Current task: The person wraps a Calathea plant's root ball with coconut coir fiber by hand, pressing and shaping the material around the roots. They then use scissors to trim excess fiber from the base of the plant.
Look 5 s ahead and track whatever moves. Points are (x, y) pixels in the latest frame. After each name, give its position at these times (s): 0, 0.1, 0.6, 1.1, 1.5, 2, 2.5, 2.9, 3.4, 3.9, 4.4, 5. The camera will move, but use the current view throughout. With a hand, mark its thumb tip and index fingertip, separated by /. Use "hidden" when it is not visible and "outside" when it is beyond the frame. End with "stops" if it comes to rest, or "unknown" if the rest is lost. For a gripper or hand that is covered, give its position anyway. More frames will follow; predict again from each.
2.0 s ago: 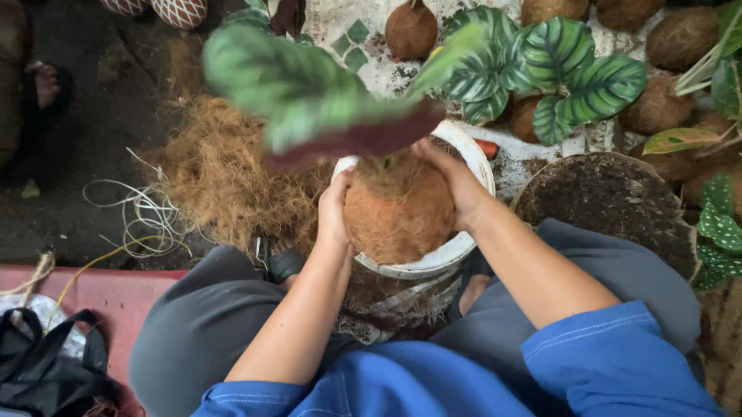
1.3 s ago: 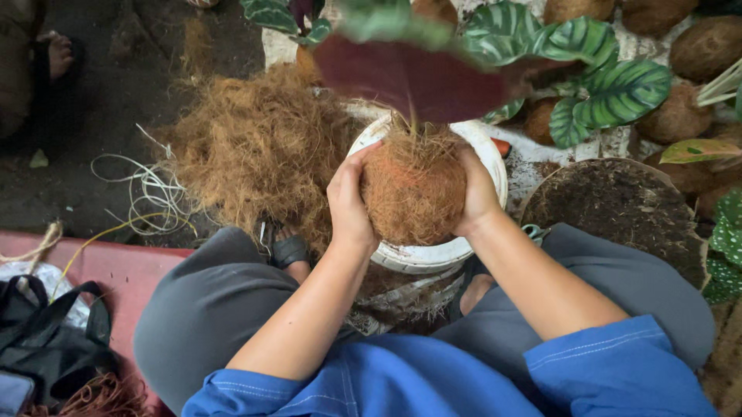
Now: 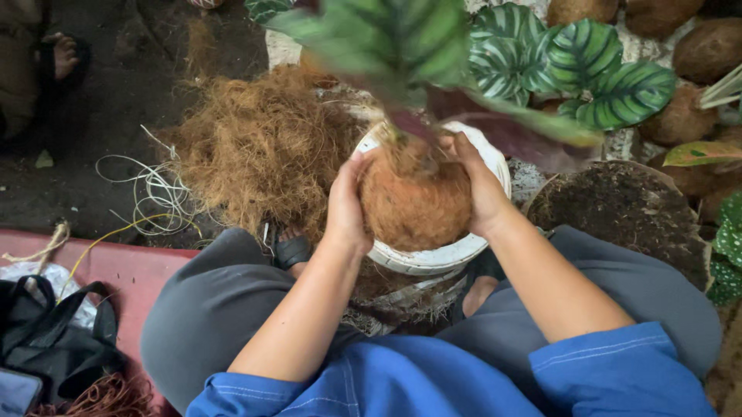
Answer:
striped Calathea plant with coir-wrapped root ball: (414, 185) (415, 184) (406, 165) (406, 182) (413, 180) (422, 176) (425, 181) (416, 187) (414, 175) (427, 164) (435, 167) (431, 170)
left hand: (355, 160)/(386, 154) (353, 163)/(378, 154) (347, 139)/(372, 131) (360, 149)/(368, 157) (368, 148)/(381, 146) (386, 146)/(392, 136) (390, 155)/(397, 145) (381, 147)/(392, 141) (369, 147)/(393, 136) (383, 155)/(394, 140) (372, 148)/(390, 135) (385, 160)/(396, 146)
right hand: (467, 135)/(432, 141) (463, 139)/(426, 142) (455, 123)/(425, 126) (452, 162)/(437, 158) (449, 129)/(437, 121) (415, 231)/(442, 136) (404, 231)/(441, 144) (414, 237)/(440, 146) (413, 227)/(445, 141) (410, 188)/(451, 150) (432, 180)/(455, 141) (405, 190)/(454, 151)

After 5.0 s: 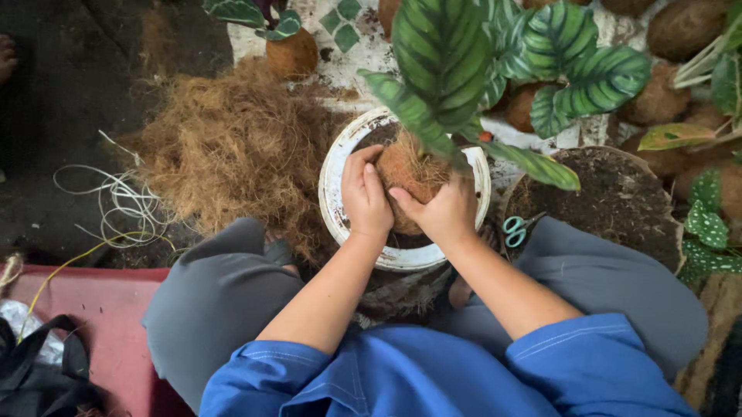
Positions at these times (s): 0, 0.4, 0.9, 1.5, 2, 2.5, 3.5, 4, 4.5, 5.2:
striped Calathea plant with coir-wrapped root ball: (415, 171) (411, 178) (409, 165) (405, 176) (401, 175) (418, 188) (418, 188) (418, 188) (418, 188) (401, 171)
small scissors with teal handles: (518, 228) (518, 228) (518, 228) (518, 228) (518, 228) (518, 228) (533, 230) (529, 248) (646, 213) (389, 239)
left hand: (370, 166)/(379, 151) (373, 157)/(385, 147) (394, 177)/(384, 155) (376, 175)/(376, 158) (338, 167)/(362, 153) (315, 129)/(316, 113) (344, 190)/(339, 170) (332, 204)/(334, 191) (394, 197)/(379, 168) (422, 168)/(385, 145)
right hand: (391, 193)/(436, 151) (398, 223)/(431, 155) (398, 229)/(426, 151) (399, 231)/(428, 150) (410, 229)/(439, 156) (620, 166)/(616, 156) (503, 227)/(506, 239) (509, 228)/(520, 246) (574, 172)/(579, 174) (416, 237)/(412, 213)

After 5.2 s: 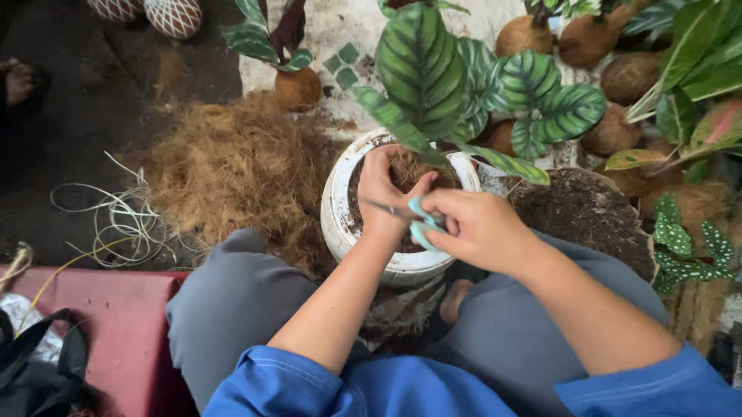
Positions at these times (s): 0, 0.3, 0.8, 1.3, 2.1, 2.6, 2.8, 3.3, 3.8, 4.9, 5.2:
striped Calathea plant with coir-wrapped root ball: (412, 180) (420, 185) (421, 179) (423, 189) (415, 181) (413, 180) (413, 182) (412, 178) (414, 182) (405, 274) (410, 272)
small scissors with teal handles: (415, 217) (433, 147) (441, 136) (454, 142) (451, 166) (461, 167) (455, 167) (452, 170) (456, 180) (468, 290) (470, 306)
left hand: (433, 175)/(400, 153) (413, 174)/(403, 171) (431, 193)/(414, 156) (428, 192)/(417, 173) (396, 177)/(408, 159) (410, 186)/(399, 173) (408, 183)/(400, 174) (405, 174)/(409, 158) (408, 171)/(407, 162) (357, 249)/(341, 223) (353, 255)/(340, 232)
right hand: (427, 235)/(424, 213) (435, 173)/(426, 163) (458, 169)/(443, 158) (463, 175)/(458, 153) (463, 200)/(466, 173) (482, 201)/(484, 152) (479, 199)/(479, 151) (464, 208)/(460, 150) (464, 209)/(470, 165) (457, 298)/(466, 267) (462, 318)/(482, 289)

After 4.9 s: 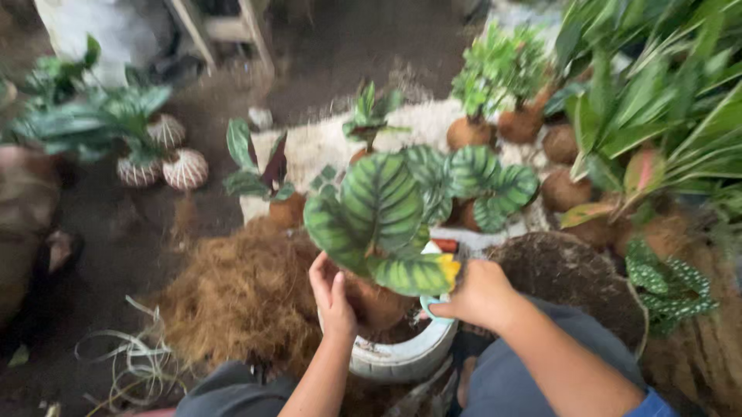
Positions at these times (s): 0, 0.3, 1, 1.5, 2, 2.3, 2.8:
striped Calathea plant with coir-wrapped root ball: (376, 290) (380, 288) (406, 230) stops
small scissors with teal handles: (427, 301) (421, 306) (387, 327) (380, 276) (367, 265) (368, 264) (383, 264)
left hand: (340, 272)/(327, 250) (336, 277)/(325, 257) (354, 267)/(358, 254) (373, 260)/(385, 247) (372, 276)/(370, 254) (361, 275)/(363, 264) (360, 239)/(362, 227)
right hand: (427, 314)/(437, 286) (430, 331)/(450, 306) (390, 359)/(404, 337) (382, 284)/(389, 266) (371, 284)/(376, 267) (374, 278)/(378, 261) (379, 281)/(385, 256)

